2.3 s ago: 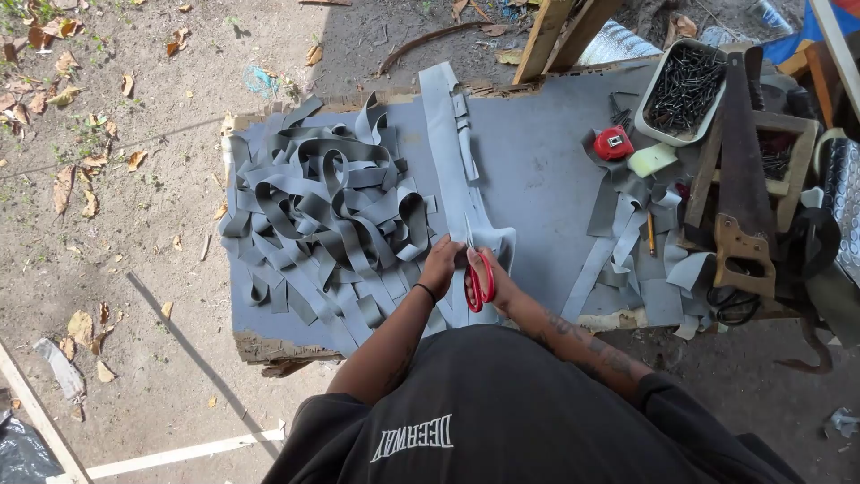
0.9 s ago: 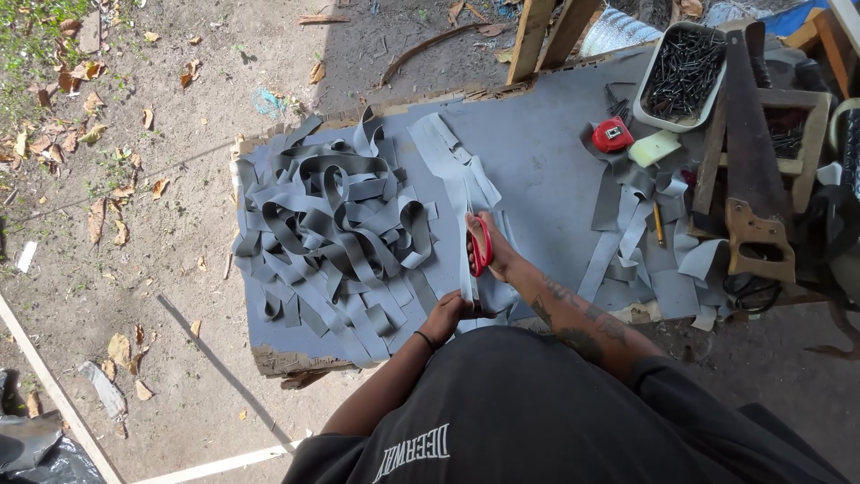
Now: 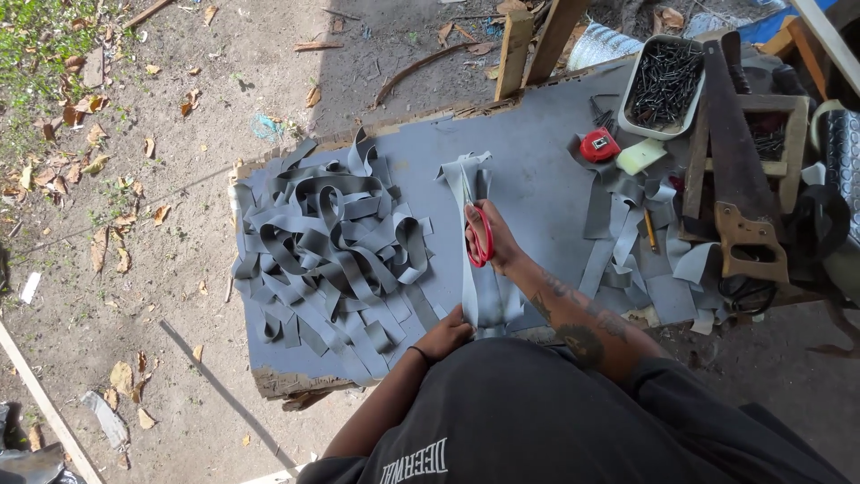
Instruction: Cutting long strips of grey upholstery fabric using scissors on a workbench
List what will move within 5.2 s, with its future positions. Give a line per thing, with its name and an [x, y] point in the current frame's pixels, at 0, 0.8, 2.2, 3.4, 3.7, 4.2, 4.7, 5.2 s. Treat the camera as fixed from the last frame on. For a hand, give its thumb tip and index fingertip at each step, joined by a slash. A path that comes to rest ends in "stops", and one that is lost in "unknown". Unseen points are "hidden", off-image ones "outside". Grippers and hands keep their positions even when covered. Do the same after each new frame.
red-handled scissors: [477, 229] [483, 274] [505, 267] [610, 222] [729, 108] outside [769, 236] [714, 282]
narrow grey fabric strip: [468, 269] [460, 261] [478, 264] [445, 268] [425, 264] [423, 260] [440, 257] [440, 257]
ragged grey fabric offcut: [486, 262] [486, 234] [507, 240] [525, 229] [587, 198] [757, 100] [715, 136] [706, 153]
left hand: [468, 333]/[475, 311] [466, 244]/[476, 240] [471, 316]/[478, 325] [439, 209]/[437, 210] [401, 191]/[399, 191] [439, 257]/[412, 246] [479, 273]/[461, 263] [481, 289]/[464, 274]
right hand: [467, 205]/[464, 212] [476, 256]/[466, 257] [509, 243]/[499, 242] [586, 226]/[611, 200] [701, 86]/[771, 50] outside [749, 234]/[770, 216] [698, 287]/[711, 258]

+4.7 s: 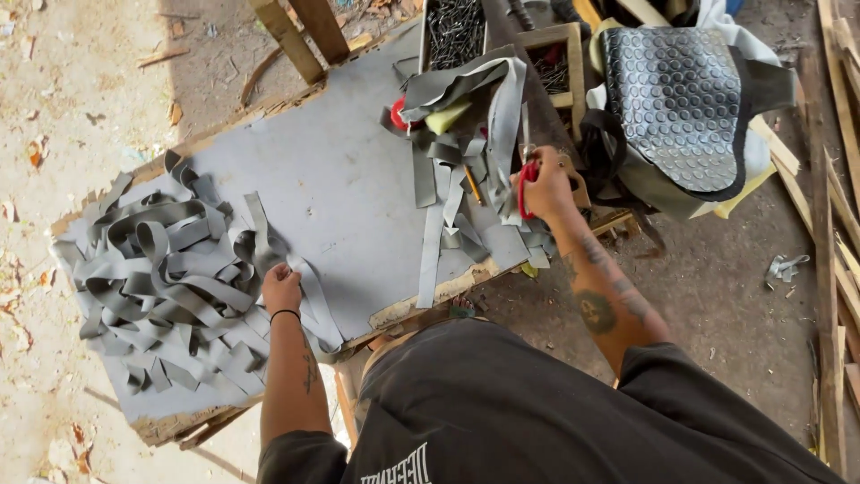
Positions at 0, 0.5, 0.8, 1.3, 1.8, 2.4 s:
red-handled scissors: [527, 177] [480, 234] [559, 263] [713, 273] [722, 198] [801, 143]
ragged grey fabric offcut: [494, 83] [494, 101] stops
black studded rubber mat: [675, 108] [675, 108] [675, 108] [675, 108] [748, 68] [768, 45]
large grey fabric sheet: [679, 195] [679, 195] [679, 195] [679, 195] [679, 195] outside
left hand: [298, 273]/[282, 267] [305, 288]/[286, 277] [307, 284]/[288, 272] [480, 215]/[483, 206] [654, 167]/[678, 125] [703, 135]/[689, 102]
right hand: [509, 180]/[524, 158] [469, 242]/[473, 212] [535, 264]/[554, 245] [710, 245]/[722, 254] [700, 199]/[734, 191] [762, 145]/[784, 123]

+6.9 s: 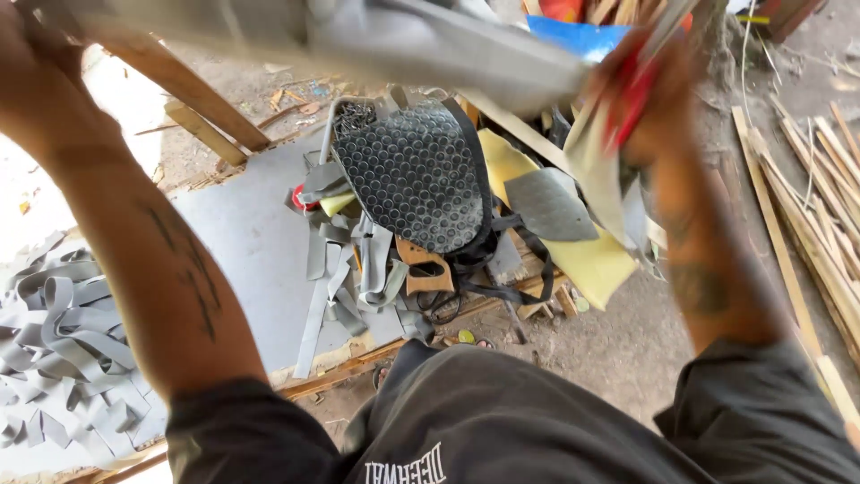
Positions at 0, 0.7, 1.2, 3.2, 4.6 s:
red-handled scissors: [638, 78] [431, 245] [383, 221] hidden [307, 262]
large grey fabric sheet: [390, 40] [379, 257] [310, 286] [229, 248] [135, 274]
left hand: [38, 28]/[19, 72] [278, 297]/[246, 298] [161, 327]/[164, 314] outside outside
right hand: [606, 45]/[609, 59] [423, 263]/[420, 232] [383, 232]/[382, 216] unknown

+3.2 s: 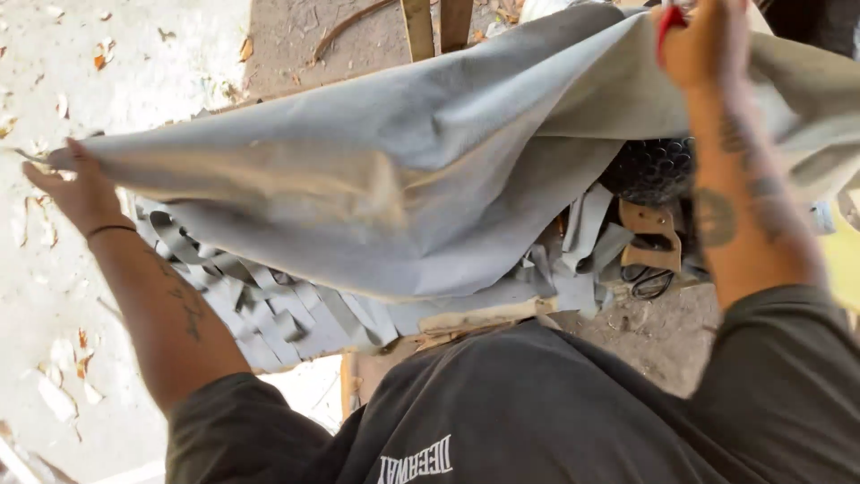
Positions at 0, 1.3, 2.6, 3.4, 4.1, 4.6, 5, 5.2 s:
red-handled scissors: hidden [578, 214] hidden [515, 352] [455, 430] [423, 403] stops
large grey fabric sheet: [430, 168] [416, 198] [369, 40] [374, 233] [391, 246] [384, 261] stops
left hand: [71, 138]/[32, 160] [285, 298]/[268, 271] outside [363, 336]/[366, 335] [414, 339]/[412, 351] [411, 342]/[413, 354] [419, 348]/[418, 357] [424, 348]/[427, 359]

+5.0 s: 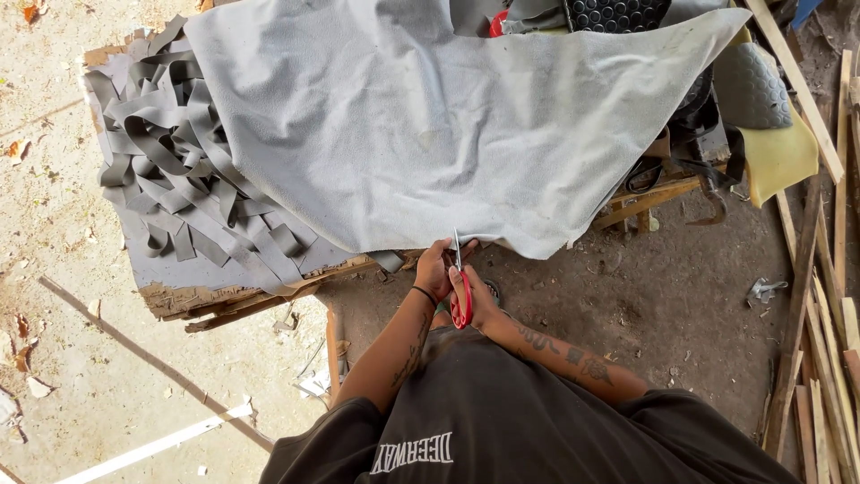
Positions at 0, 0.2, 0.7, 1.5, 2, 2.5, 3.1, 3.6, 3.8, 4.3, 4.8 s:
red-handled scissors: [460, 285] [459, 278] [457, 279] [457, 193] [471, 61] [484, 43] [402, 105] [412, 82] stops
large grey fabric sheet: [410, 134] [412, 134] [410, 129] [389, 124] [362, 118] [359, 102] [338, 84] stops
triangular grey fabric piece: hidden hidden hidden hidden [595, 113] [595, 113] [583, 120] [572, 126] [563, 139] [573, 127] [564, 131]
left hand: [448, 240]/[446, 251] [451, 245]/[453, 257] [453, 241]/[452, 248] [448, 258]/[443, 274] [447, 257]/[439, 272] [494, 228]/[483, 219] [490, 172]/[483, 168] [495, 140]/[497, 134] [501, 183]/[514, 184] [496, 163]/[518, 156] [499, 133]/[493, 126]
right hand: [451, 269]/[447, 275] [453, 265]/[449, 269] [450, 261]/[447, 268] [449, 166]/[453, 173] [461, 33]/[466, 55] [469, 36]/[482, 26] [438, 119]/[435, 115] [554, 189]/[497, 193] [630, 168]/[603, 182] [593, 157]/[576, 180] [510, 168]/[498, 203]

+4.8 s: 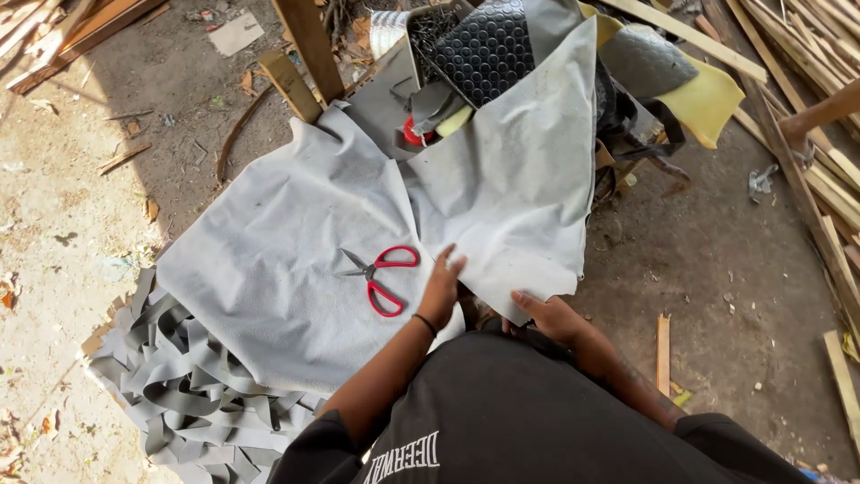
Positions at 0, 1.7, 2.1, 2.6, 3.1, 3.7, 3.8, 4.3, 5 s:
red-handled scissors: [379, 276] [379, 276] [379, 276] [379, 276] [379, 276] [379, 276] [379, 276] [345, 262] [449, 332]
large grey fabric sheet: [296, 255] [296, 255] [325, 268] [321, 266] [320, 253] [331, 242] [326, 243] [312, 254] [317, 256]
triangular grey fabric piece: [511, 188] hidden [507, 34] stops
left hand: [462, 258]/[453, 244] [376, 296]/[376, 295] [436, 338]/[447, 360] [452, 326]/[462, 338] [450, 338]/[466, 357] [416, 343]/[418, 342] [370, 351]/[370, 350] [337, 352]/[342, 359] [349, 369]/[351, 376]
right hand: [491, 293]/[495, 316] outside [480, 199]/[484, 221] [377, 180]/[389, 179] [374, 141]/[380, 148] [383, 128]/[389, 129] [388, 153]/[391, 142] [379, 255]/[373, 233] [449, 320]/[471, 296]

